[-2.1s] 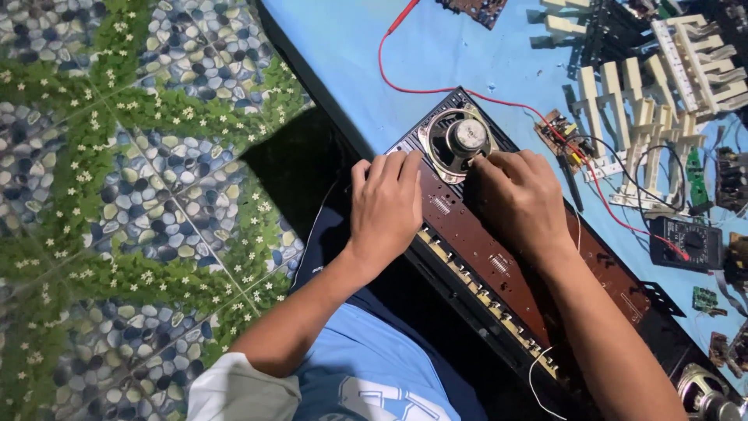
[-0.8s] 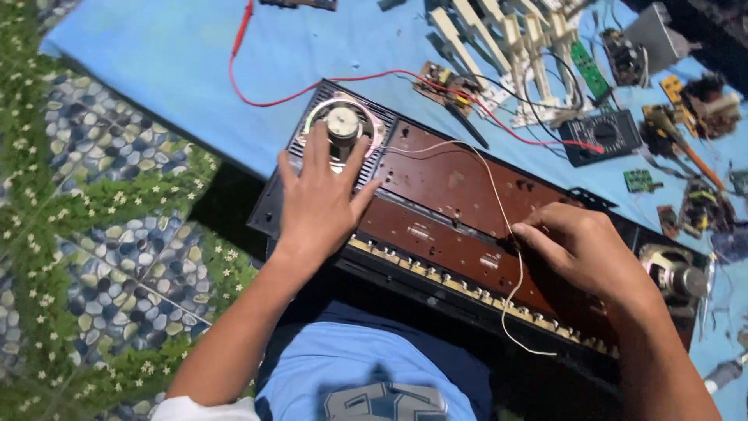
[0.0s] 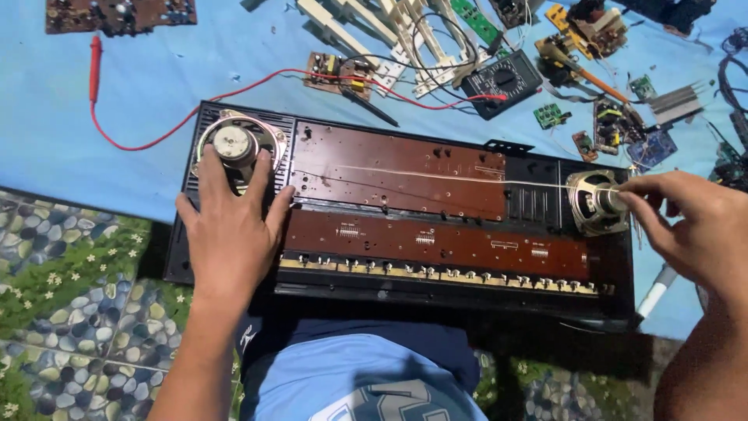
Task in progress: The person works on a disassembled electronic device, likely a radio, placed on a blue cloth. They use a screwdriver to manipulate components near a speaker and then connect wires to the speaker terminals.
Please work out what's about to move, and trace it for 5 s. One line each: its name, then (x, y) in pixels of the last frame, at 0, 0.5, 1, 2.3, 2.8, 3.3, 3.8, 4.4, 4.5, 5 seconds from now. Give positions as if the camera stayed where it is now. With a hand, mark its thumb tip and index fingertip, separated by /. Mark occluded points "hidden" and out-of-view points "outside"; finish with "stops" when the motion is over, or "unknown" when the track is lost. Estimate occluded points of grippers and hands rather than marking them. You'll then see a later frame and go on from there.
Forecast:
long white wire: (450, 178) (447, 180) (447, 176) (445, 177) (447, 176) (440, 189) (435, 198) (438, 199) (438, 198) (439, 189)
right hand: (628, 199)/(630, 186) (635, 200)/(634, 186) (640, 196)/(643, 186) (644, 191)/(646, 179) (653, 187)/(659, 176) (630, 204)/(639, 189) (627, 218)/(618, 198) (621, 225)/(625, 211) (621, 222)/(625, 210) (627, 230)/(631, 211)

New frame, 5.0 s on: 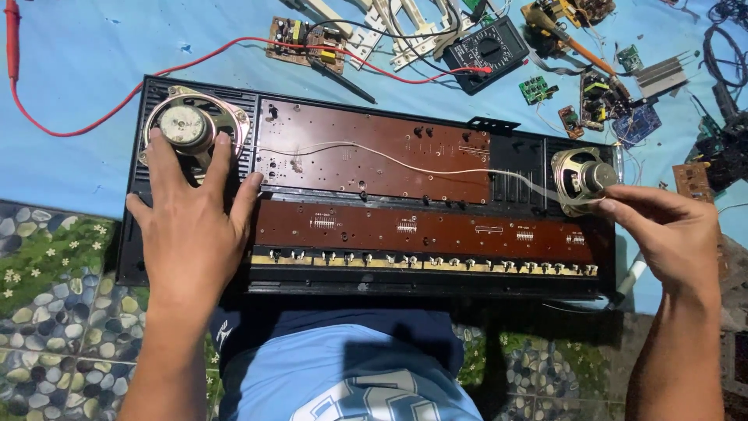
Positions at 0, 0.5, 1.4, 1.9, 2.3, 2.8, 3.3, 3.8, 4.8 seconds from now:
right hand: (609, 208)/(615, 189) (603, 202)/(611, 187) (603, 197)/(610, 187) (598, 198)/(611, 187) (612, 189)/(608, 176) (601, 181)/(607, 175) (596, 188)/(599, 180) (599, 194)/(601, 181) (593, 188)/(593, 182)

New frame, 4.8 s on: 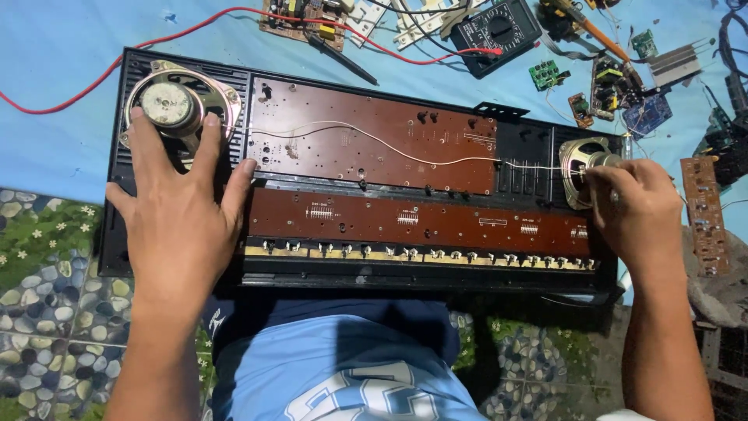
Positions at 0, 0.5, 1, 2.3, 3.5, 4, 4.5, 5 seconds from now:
black keyboard chassis with speakers: (374, 186) (374, 186) (374, 186) (374, 186) (403, 226) (421, 224) (383, 226) (383, 226)
long white wire: (418, 160) (417, 155) (416, 156) (415, 159) (405, 179) stops
left hand: (252, 164)/(210, 118) (250, 162)/(209, 117) (250, 163)/(209, 119) (256, 164)/(215, 119) (171, 270)/(126, 211) (160, 258)/(116, 196) (184, 270)/(185, 227) (153, 258)/(167, 225)
right hand: (596, 177)/(597, 171) (592, 190)/(589, 172) (589, 182)/(593, 169) (579, 186)/(581, 168) (593, 259)/(617, 241) (609, 269)/(625, 258) (504, 177)/(511, 155) (422, 102)/(434, 67)

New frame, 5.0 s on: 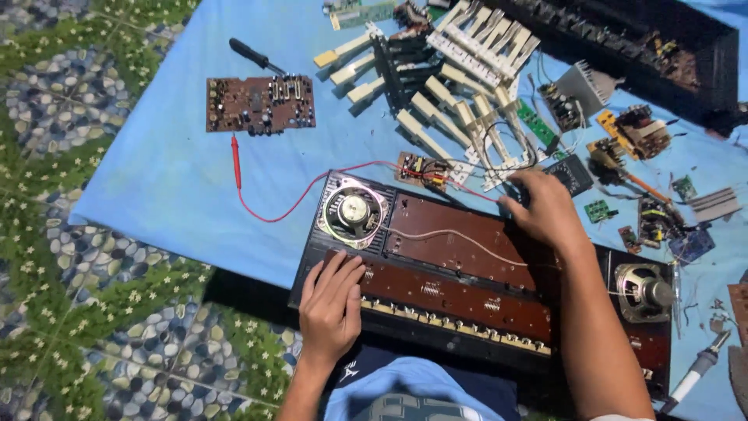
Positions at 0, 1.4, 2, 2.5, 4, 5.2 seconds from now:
long yellow wire: hidden hidden hidden (606, 205) (637, 259) (547, 365)
left hand: (356, 286)/(364, 269) (343, 282)/(351, 271) (341, 285)/(351, 274) (357, 283)/(364, 279) (442, 288)/(435, 241) (510, 347)/(487, 335)
right hand: (504, 202)/(512, 179) (595, 244)/(594, 235) (593, 243)/(592, 237) (598, 241)/(596, 224) (630, 275)/(645, 270) (741, 367)/outside

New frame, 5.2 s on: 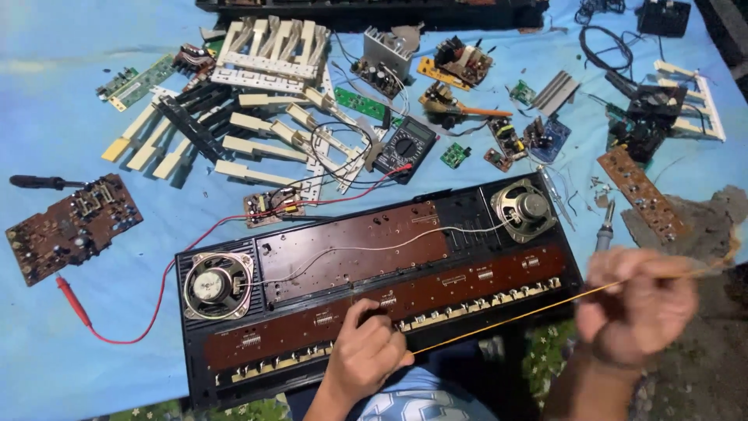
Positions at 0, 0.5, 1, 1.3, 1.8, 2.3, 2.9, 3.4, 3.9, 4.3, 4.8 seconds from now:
long yellow wire: (514, 318) (581, 301) (639, 131) (639, 131) hidden hidden hidden hidden hidden hidden hidden
short thin wire: hidden hidden hidden hidden (559, 171) (596, 171) (421, 283) (402, 350) (402, 352) (393, 352) (431, 314)
left hand: (418, 350)/(403, 341) (408, 349)/(394, 346) (305, 335)/(308, 344) (301, 328)/(305, 341) (308, 327)/(305, 333) (305, 328)/(304, 334) (388, 335)/(375, 297) (382, 326)/(383, 339) (355, 318)/(368, 331) (366, 304)/(378, 333) (422, 310)/(421, 354)

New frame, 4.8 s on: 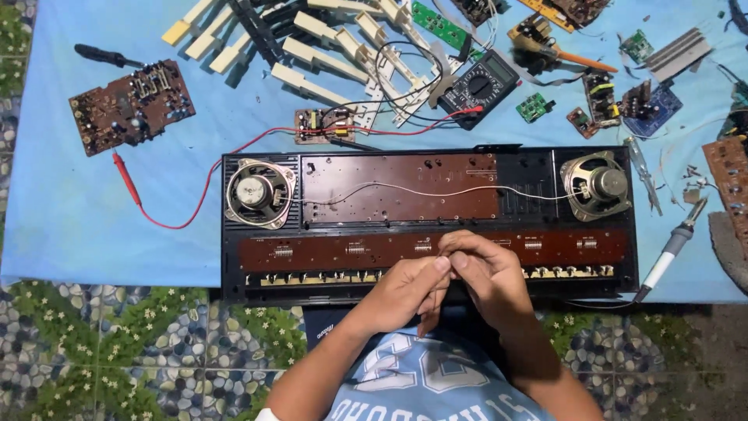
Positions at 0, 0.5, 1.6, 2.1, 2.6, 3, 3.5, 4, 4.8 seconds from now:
short thin wire: (448, 260) (454, 261) (559, 230) (491, 231) (501, 260) (475, 271) (533, 201) (516, 161) (512, 165)
left hand: (439, 255)/(431, 297) (449, 260)/(433, 307) (488, 315)/(475, 324) (463, 277)/(451, 287) (460, 282)/(434, 301) (462, 282)/(448, 289) (423, 249)/(411, 268) (394, 245)/(394, 250) (381, 243)/(383, 256)
right hand: (455, 252)/(444, 244) (460, 246)/(456, 244) (599, 214)/(611, 211) (478, 264)/(475, 249) (532, 240)/(532, 238) (482, 288)/(477, 270) (554, 221)/(557, 209) (529, 173)/(534, 168) (524, 178)/(530, 172)

